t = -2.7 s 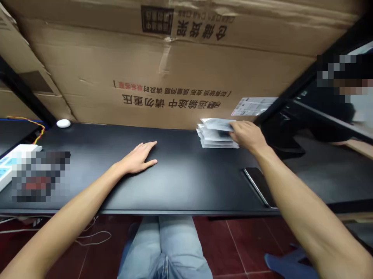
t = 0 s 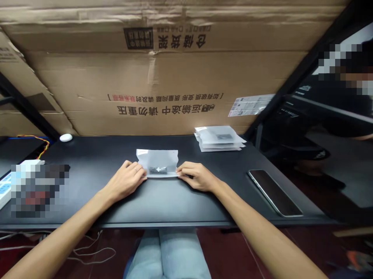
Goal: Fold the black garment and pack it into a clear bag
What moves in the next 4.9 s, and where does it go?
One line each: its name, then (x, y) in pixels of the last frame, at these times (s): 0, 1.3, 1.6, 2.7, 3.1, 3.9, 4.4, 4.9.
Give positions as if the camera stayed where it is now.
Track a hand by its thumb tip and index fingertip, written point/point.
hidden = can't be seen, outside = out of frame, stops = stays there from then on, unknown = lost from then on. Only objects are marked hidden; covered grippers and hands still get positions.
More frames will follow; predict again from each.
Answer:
frosted plastic zip bag: (158, 164) (159, 164) (158, 164) (148, 161) (134, 155) (115, 145) stops
black garment: hidden (153, 173) (157, 176) (178, 194) (179, 194) (175, 181) (180, 177) (161, 179)
left hand: (145, 176)/(143, 176) (151, 166)/(151, 167) (150, 171)/(153, 170) (153, 178)/(157, 161) (133, 170)/(143, 163) (119, 155)/(121, 146) (177, 185)/(182, 182) (138, 185)/(142, 163)
right hand: (180, 175)/(179, 180) (156, 178)/(151, 169) (161, 176)/(155, 168) (192, 197)/(184, 192) (187, 211)/(183, 193) (183, 193)/(177, 174) (196, 183)/(193, 172) (188, 188)/(181, 187)

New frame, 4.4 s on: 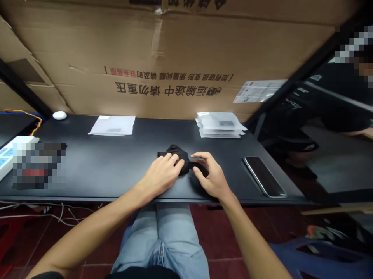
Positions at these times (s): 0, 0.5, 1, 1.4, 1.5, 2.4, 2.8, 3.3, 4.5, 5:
black garment: (181, 160) (161, 160) (159, 160) (152, 158) (152, 158) (151, 171) (155, 171) (155, 172) (152, 164) (156, 166)
left hand: (176, 167)/(182, 164) (139, 165)/(143, 145) (129, 160)/(130, 150) (113, 158)/(111, 143) (113, 154)/(115, 144) (106, 189)/(108, 189) (126, 163)/(128, 158) (138, 152)/(141, 151) (141, 180)/(142, 155) (140, 178)/(140, 154)
right hand: (196, 165)/(194, 155) (187, 169)/(181, 169) (188, 167)/(186, 169) (190, 164)/(188, 159) (190, 159)/(189, 149) (203, 193)/(198, 196) (190, 170)/(185, 162) (188, 147)/(186, 148) (170, 192)/(167, 166) (240, 167)/(259, 157)

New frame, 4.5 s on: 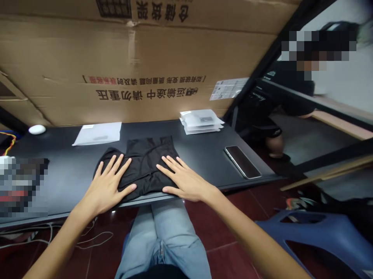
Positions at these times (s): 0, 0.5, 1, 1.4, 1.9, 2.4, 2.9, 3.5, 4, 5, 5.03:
frosted plastic zip bag: (200, 119) (200, 119) (200, 118) (183, 118) (148, 161) (151, 164) (152, 163) (148, 162) (145, 161) (152, 159) (152, 159)
left hand: (134, 184)/(131, 159) (132, 182)/(130, 159) (128, 180)/(127, 157) (134, 168)/(128, 144) (129, 175)/(137, 173) (131, 178)/(134, 175) (134, 180)/(138, 172) (175, 176)/(176, 170) (172, 166)/(169, 170) (127, 173)/(123, 178) (126, 174)/(123, 179)
right hand: (163, 190)/(157, 166) (221, 157)/(235, 146) (205, 125)/(202, 114) (191, 126)/(188, 120) (164, 169)/(154, 166) (245, 173)/(254, 165) (239, 169)/(250, 157) (182, 170)/(179, 171) (180, 166)/(176, 167) (184, 165)/(181, 166) (184, 165)/(180, 166)

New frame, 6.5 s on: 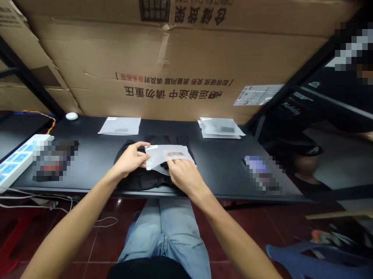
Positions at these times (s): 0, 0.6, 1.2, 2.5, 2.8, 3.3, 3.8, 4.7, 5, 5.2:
frosted plastic zip bag: (169, 157) (132, 124) (123, 125) stops
black garment: (164, 166) (167, 160) (181, 156) (167, 155) (168, 155) (153, 154) (157, 156) (161, 170) (162, 169) (162, 166)
left hand: (156, 154)/(152, 146) (119, 117)/(116, 115) (116, 122)/(113, 118) (149, 162)/(153, 147) (151, 157)/(158, 148) (127, 152)/(124, 142) (128, 149)/(130, 142) (130, 165)/(130, 163) (145, 162)/(148, 161) (148, 147)/(150, 148)
right hand: (174, 166)/(165, 155) (178, 168)/(164, 169) (199, 160)/(186, 156) (190, 159)/(189, 159) (188, 162)/(187, 160) (187, 164)/(187, 160) (188, 155)/(191, 153) (198, 172)/(193, 167) (191, 165)/(188, 163) (191, 143)/(189, 143)

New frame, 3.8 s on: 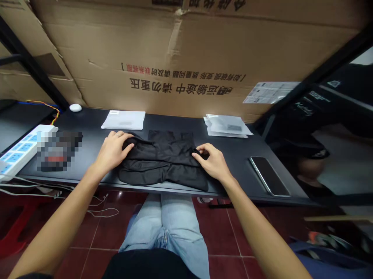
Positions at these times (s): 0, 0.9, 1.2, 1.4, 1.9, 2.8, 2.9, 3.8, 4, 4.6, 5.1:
frosted plastic zip bag: (227, 125) (227, 125) (227, 125) (227, 125) (227, 125) (227, 125) (227, 125) (225, 124) (215, 127) (172, 141) (166, 150)
black garment: (161, 152) (167, 167) (168, 165) (169, 162) (167, 158) (161, 173) stops
left hand: (132, 143)/(133, 136) (134, 160)/(134, 158) (149, 158)/(152, 157) (152, 143)/(154, 143) (168, 153)/(166, 139) unknown
right hand: (192, 152)/(196, 150) (203, 170)/(198, 165) (195, 162)/(192, 160) (197, 140)/(194, 140) (175, 162)/(175, 144) (273, 192)/(283, 181) (270, 191)/(279, 181) (224, 134)/(228, 122) unknown

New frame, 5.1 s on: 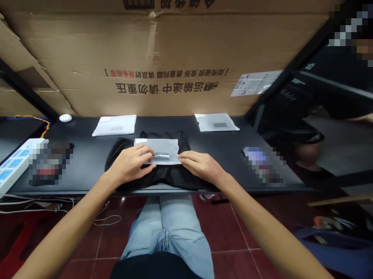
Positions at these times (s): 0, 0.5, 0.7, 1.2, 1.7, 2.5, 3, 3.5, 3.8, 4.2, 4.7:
frosted plastic zip bag: (157, 151) (153, 151) (153, 150) (158, 150) (156, 150) (158, 151) (164, 149) (158, 150) (154, 140) (119, 115) (115, 123)
black garment: hidden hidden hidden hidden hidden (161, 159) (159, 157) (162, 160) (161, 157) (175, 146) (182, 149)
left hand: (153, 163)/(151, 162) (179, 160)/(174, 163) (175, 162)/(171, 162) (147, 158)/(145, 158) (133, 160)/(134, 154) (147, 155)/(146, 158) (153, 150)/(151, 148) (152, 153)/(145, 162) (143, 141)/(140, 147) (102, 118)/(100, 118) (99, 123)/(92, 122)
right hand: (183, 162)/(178, 161) (183, 163)/(179, 164) (183, 162)/(178, 164) (184, 160)/(181, 163) (185, 159)/(182, 160) (184, 161)/(181, 159) (160, 161)/(156, 152) (166, 158)/(161, 156) (173, 156)/(154, 144) (193, 149)/(178, 146) (191, 150)/(194, 151)

